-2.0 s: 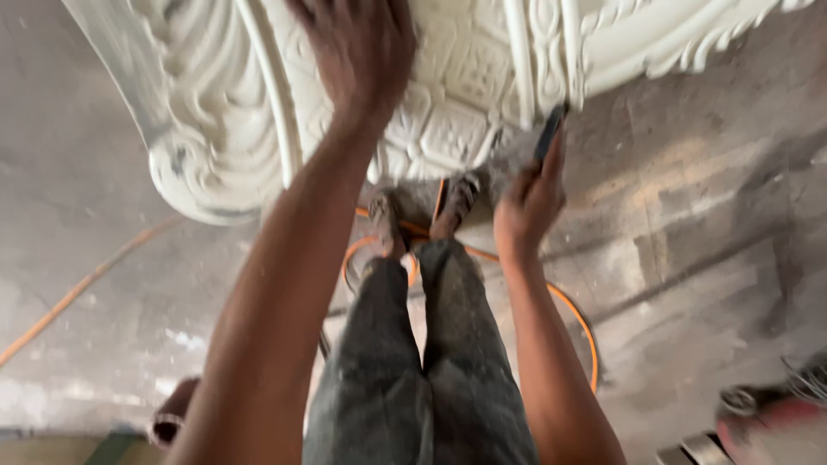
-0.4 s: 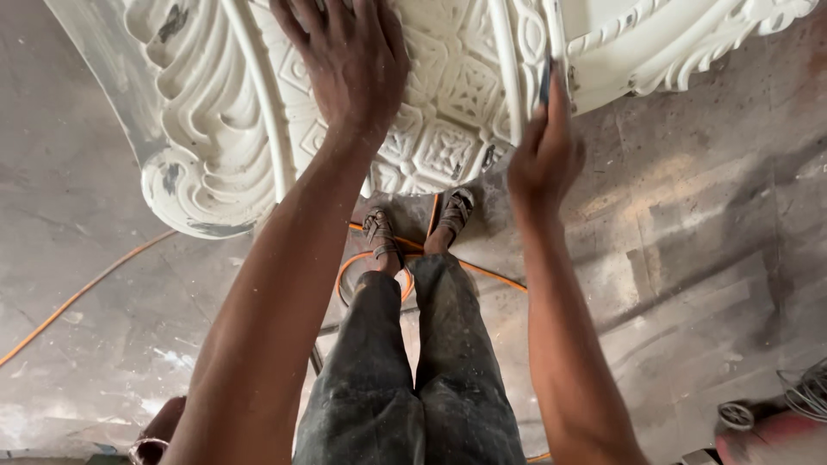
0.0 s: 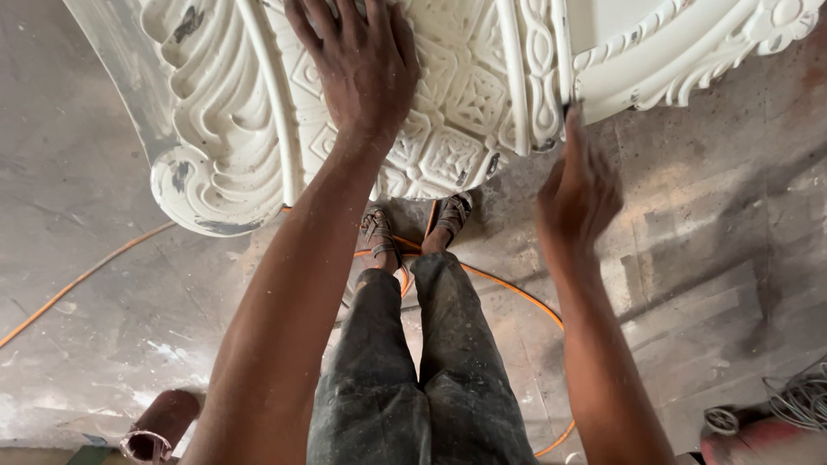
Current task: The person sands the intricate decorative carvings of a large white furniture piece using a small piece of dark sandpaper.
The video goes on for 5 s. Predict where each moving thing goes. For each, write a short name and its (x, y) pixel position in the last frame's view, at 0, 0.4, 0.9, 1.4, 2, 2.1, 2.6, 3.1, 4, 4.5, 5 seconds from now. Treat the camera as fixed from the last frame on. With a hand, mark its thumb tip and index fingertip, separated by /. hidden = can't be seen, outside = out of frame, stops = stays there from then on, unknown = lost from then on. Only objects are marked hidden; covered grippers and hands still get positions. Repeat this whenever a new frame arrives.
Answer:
small dark sandpaper piece: (567, 114) (562, 93) (557, 81) (562, 139) outside outside outside outside (579, 116) outside outside
left hand: (390, 7)/outside (391, 1)/outside (389, 4)/outside outside outside outside outside outside outside stops
right hand: (566, 138)/(571, 98) (565, 128)/(563, 87) (562, 130)/(566, 89) (570, 189)/(569, 142) outside outside outside (571, 60)/outside (590, 171)/(589, 115) (587, 28)/outside outside

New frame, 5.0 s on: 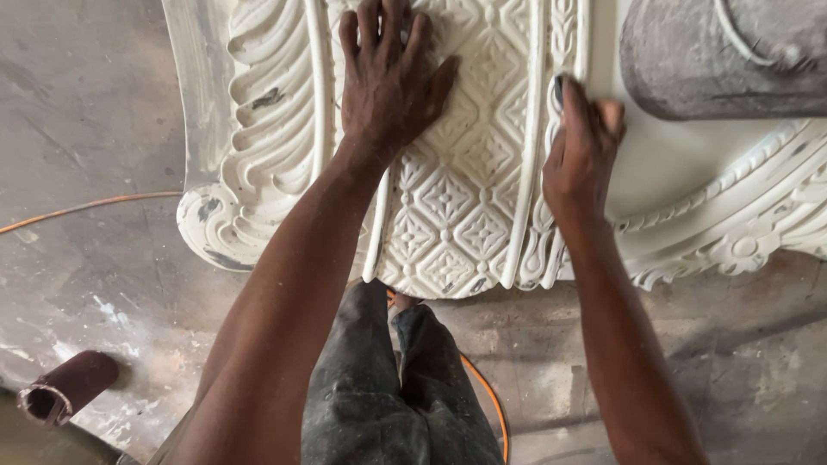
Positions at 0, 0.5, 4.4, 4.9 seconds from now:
small dark sandpaper piece: (561, 89) (548, 99) (536, 181) (605, 229)
right hand: (567, 115)/(567, 79) (560, 127)/(558, 90) (543, 190)/(538, 173) (608, 223)/(621, 211)

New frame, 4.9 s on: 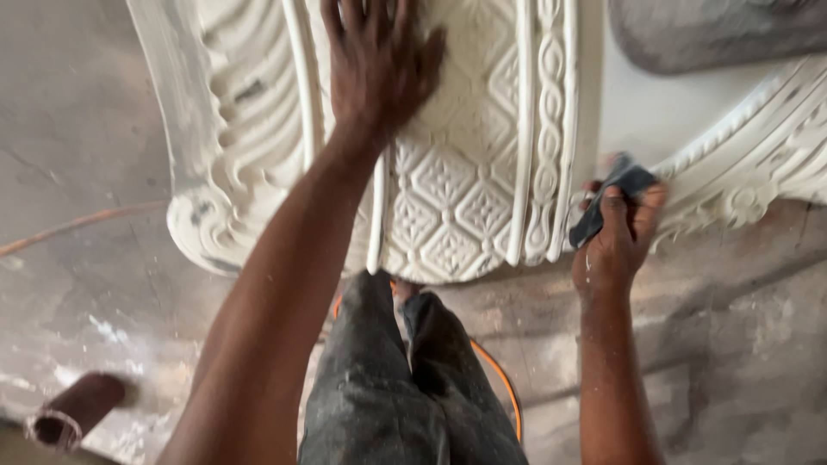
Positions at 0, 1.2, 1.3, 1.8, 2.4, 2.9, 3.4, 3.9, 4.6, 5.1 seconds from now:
small dark sandpaper piece: (612, 194) (607, 24) (601, 15) (590, 23) outside outside outside outside outside outside
left hand: (437, 34)/outside outside outside outside outside outside outside outside stops
right hand: (615, 188)/(627, 174) (586, 18)/(592, 12) (582, 11)/(589, 5) (577, 9)/(577, 7) outside outside outside outside outside outside

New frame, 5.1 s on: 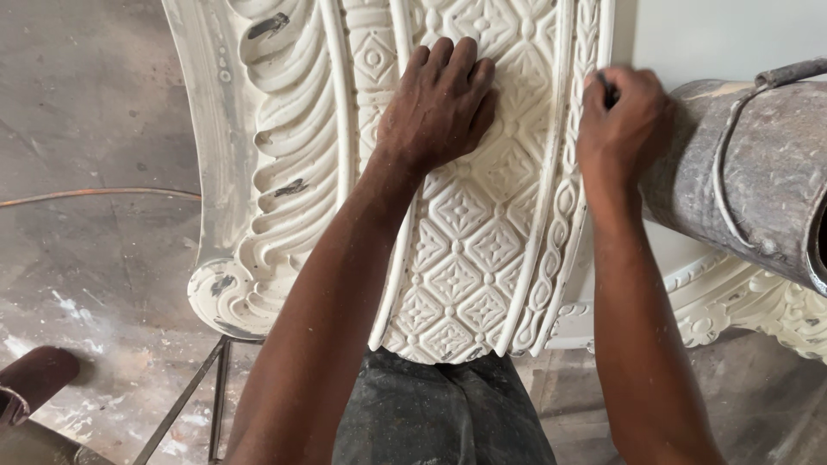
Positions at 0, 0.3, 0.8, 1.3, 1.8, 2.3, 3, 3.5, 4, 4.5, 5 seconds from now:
small dark sandpaper piece: (607, 89) (603, 58) (597, 38) (603, 73) (604, 22) (617, 24) outside outside (616, 4) outside outside
left hand: (489, 92)/(480, 69) (489, 93)/(479, 67) (489, 94)/(478, 67) (488, 96)/(477, 59) (496, 104)/(501, 25) (497, 102)/(498, 24) stops
right hand: (592, 79)/(595, 82) (590, 53)/(592, 45) (589, 40)/(598, 37) (601, 62)/(601, 57) (594, 27)/(596, 22) (605, 27)/(606, 24) outside outside outside outside outside

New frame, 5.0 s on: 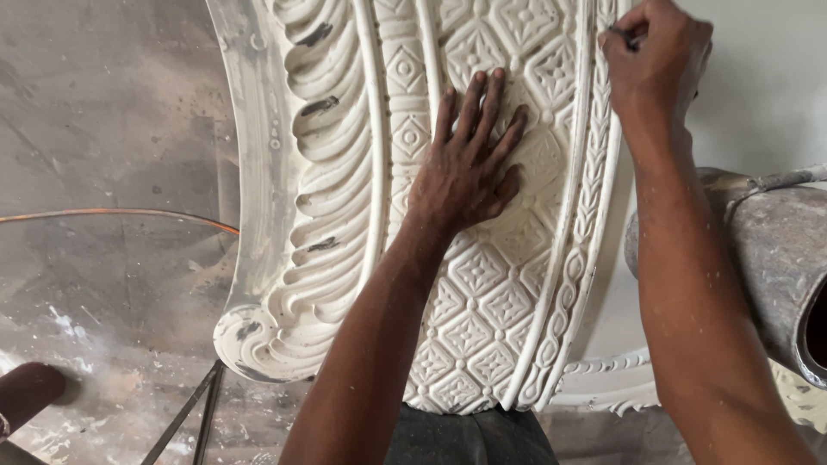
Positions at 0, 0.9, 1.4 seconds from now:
small dark sandpaper piece: (629, 37) (647, 6) outside
right hand: (610, 42)/(618, 40) (618, 4)/(623, 2) outside

